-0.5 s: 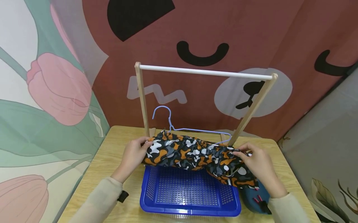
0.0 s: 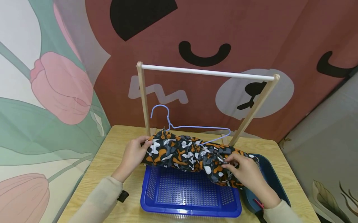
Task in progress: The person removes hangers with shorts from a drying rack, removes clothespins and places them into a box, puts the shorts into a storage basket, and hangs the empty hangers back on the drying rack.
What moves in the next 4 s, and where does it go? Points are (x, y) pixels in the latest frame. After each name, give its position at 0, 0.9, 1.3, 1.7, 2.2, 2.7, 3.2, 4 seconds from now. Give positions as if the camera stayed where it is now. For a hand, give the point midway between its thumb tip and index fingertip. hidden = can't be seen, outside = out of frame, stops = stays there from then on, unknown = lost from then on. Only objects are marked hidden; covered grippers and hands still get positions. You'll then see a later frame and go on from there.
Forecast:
orange and grey camouflage shorts: (197, 157) (197, 158) (198, 159) (198, 161) (197, 161) (198, 162) (198, 163) (198, 168)
lavender wire hanger: (172, 134) (175, 135) (177, 135) (179, 136) (181, 137) (183, 137) (188, 137) (211, 139)
left hand: (154, 141) (156, 139) (157, 139) (158, 139) (160, 139) (161, 138) (159, 135) (150, 144)
right hand: (226, 166) (217, 176) (212, 161) (211, 144) (210, 138) (206, 140) (212, 137) (235, 137)

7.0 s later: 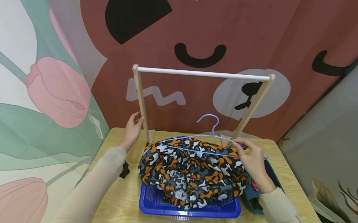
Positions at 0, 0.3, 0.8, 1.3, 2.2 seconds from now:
lavender wire hanger: (212, 141) (212, 141) (211, 134) (219, 108) hidden
right hand: (235, 143) (234, 143) (236, 133) (244, 106) unknown

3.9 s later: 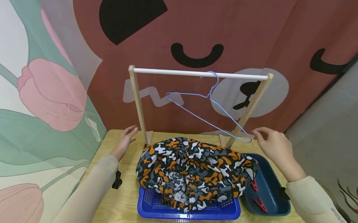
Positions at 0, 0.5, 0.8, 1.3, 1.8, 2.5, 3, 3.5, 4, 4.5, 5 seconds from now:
left hand: (138, 127) (148, 144) (151, 150) (150, 154) (147, 150) (161, 146) (177, 180) (179, 174) (166, 147) (158, 149) (156, 146)
right hand: (255, 132) (258, 148) (258, 155) (251, 166) (254, 168) (228, 165) (206, 184) (203, 176) (223, 157) (223, 159) (227, 156)

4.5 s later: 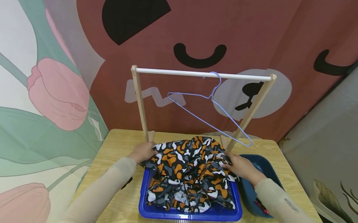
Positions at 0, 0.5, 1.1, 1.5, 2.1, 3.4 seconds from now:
orange and grey camouflage shorts: (191, 174) (191, 174) (191, 174) (192, 176) (198, 177) (197, 179)
left hand: (158, 149) (157, 147) (165, 150) (181, 175) (186, 196) (181, 191)
right hand: (224, 159) (227, 157) (222, 159) (204, 182) (205, 186) (216, 159)

